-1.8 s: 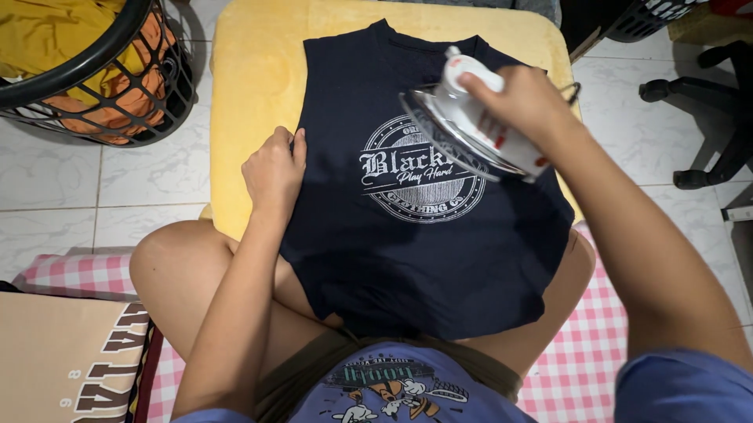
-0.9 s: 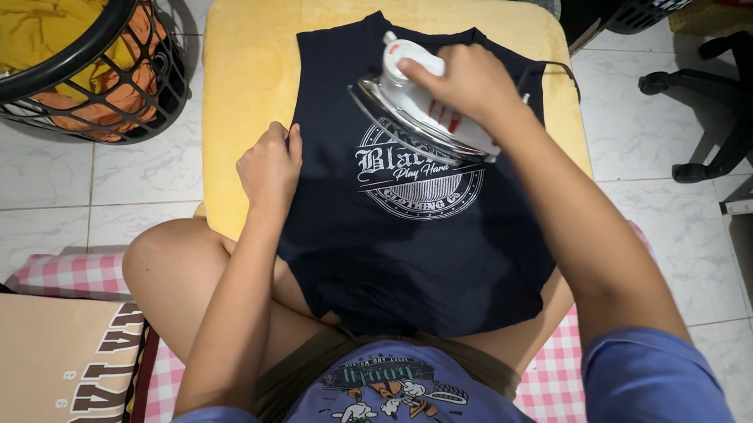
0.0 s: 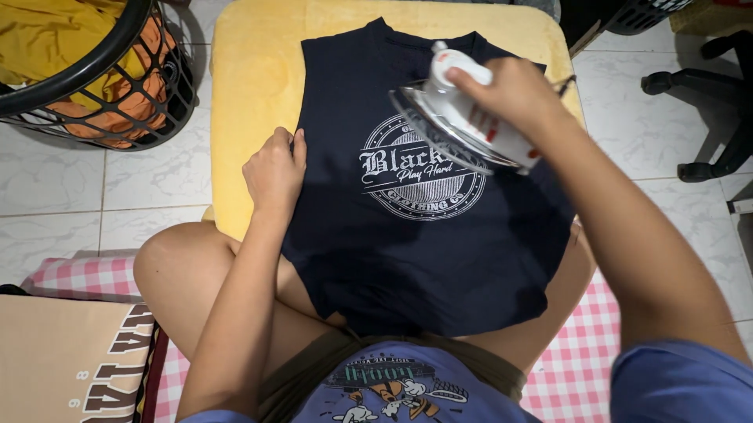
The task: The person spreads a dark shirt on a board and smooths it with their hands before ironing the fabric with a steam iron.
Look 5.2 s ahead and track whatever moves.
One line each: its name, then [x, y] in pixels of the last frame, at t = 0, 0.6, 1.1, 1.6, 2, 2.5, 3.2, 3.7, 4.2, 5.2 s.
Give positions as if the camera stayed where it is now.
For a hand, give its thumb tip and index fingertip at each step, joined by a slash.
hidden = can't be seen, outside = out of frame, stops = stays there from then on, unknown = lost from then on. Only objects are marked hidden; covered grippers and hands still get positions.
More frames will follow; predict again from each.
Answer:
white steam iron: [466, 116] [477, 134] [441, 142] [563, 140] outside [726, 297] [694, 308] stops
navy sleeveless shirt with white logo: [424, 195] [424, 195] [424, 195] [424, 195] [424, 195] [424, 195] [424, 195] [418, 185] [421, 178] [409, 173]
left hand: [299, 131]/[287, 148] [299, 130]/[287, 147] [299, 136]/[289, 152] [297, 136]/[286, 150] [278, 139]/[267, 150] [269, 145]/[260, 152] [292, 147]/[269, 140] [263, 179]/[245, 184] [215, 137]/[223, 141] [224, 133]/[240, 141]
right hand: [451, 76]/[483, 95] [457, 111]/[485, 114] [410, 118]/[444, 123] [546, 111]/[565, 125] outside/[749, 253] [725, 341]/[669, 324] [686, 361]/[699, 365] [579, 209]/[586, 207] [614, 158]/[621, 154] [583, 141]/[562, 149]

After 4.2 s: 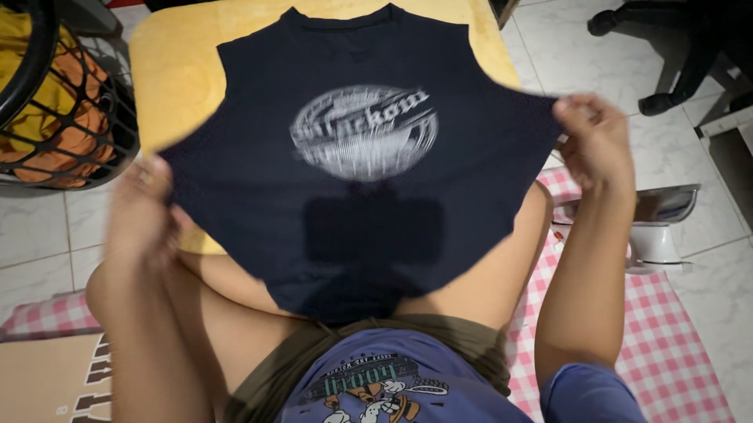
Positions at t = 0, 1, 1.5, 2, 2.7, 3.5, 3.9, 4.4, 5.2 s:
navy sleeveless shirt with white logo: [365, 162] [367, 161] [371, 163] [381, 161] [385, 164] [376, 159] [376, 131] [367, 127] [381, 110]
left hand: [160, 159]/[171, 161] [173, 154]/[190, 159] [232, 192]/[245, 205] [253, 197]/[266, 198] [269, 204]/[270, 200] [220, 237]/[230, 236] [139, 100]/[152, 104] [169, 121]/[184, 134] [201, 109]/[201, 107]
right hand: [552, 110]/[559, 105] [525, 99]/[510, 111] [546, 140]/[534, 152] [533, 150]/[522, 161] [537, 145]/[529, 157] [530, 170]/[538, 194] [572, 52]/[555, 64] [528, 77]/[521, 89] [528, 66]/[517, 71]

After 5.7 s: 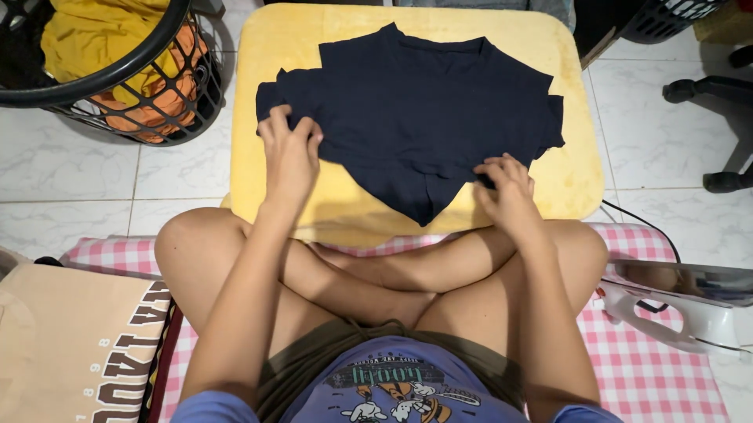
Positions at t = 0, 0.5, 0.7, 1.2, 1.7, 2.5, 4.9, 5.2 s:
navy sleeveless shirt with white logo: [414, 118] [415, 118] [424, 122] [438, 135] [432, 131] [394, 166] outside [416, 137]
left hand: [323, 141]/[319, 123] [323, 155]/[331, 131] [316, 111]/[314, 117] [289, 118]/[299, 76] [173, 179]/[200, 130] [243, 192]/[240, 197] unknown
right hand: [473, 193]/[478, 171] [502, 163]/[503, 154] [544, 134]/[547, 124] [584, 133]/[617, 107] [693, 181]/[703, 135] [570, 208]/[578, 212] outside [597, 136]/[593, 145]

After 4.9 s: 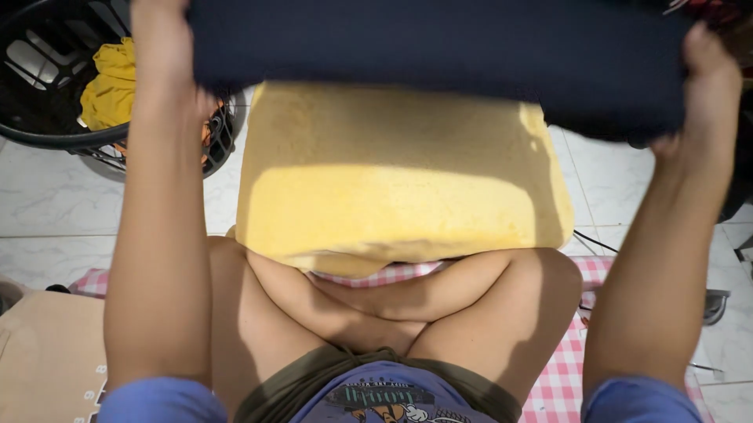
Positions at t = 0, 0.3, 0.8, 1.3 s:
navy sleeveless shirt with white logo: [435, 47] [412, 176] [405, 169] [395, 173]
right hand: [697, 37]/[670, 34] [576, 173]/[574, 182] [546, 215]/[553, 226] [546, 239]/[560, 238]

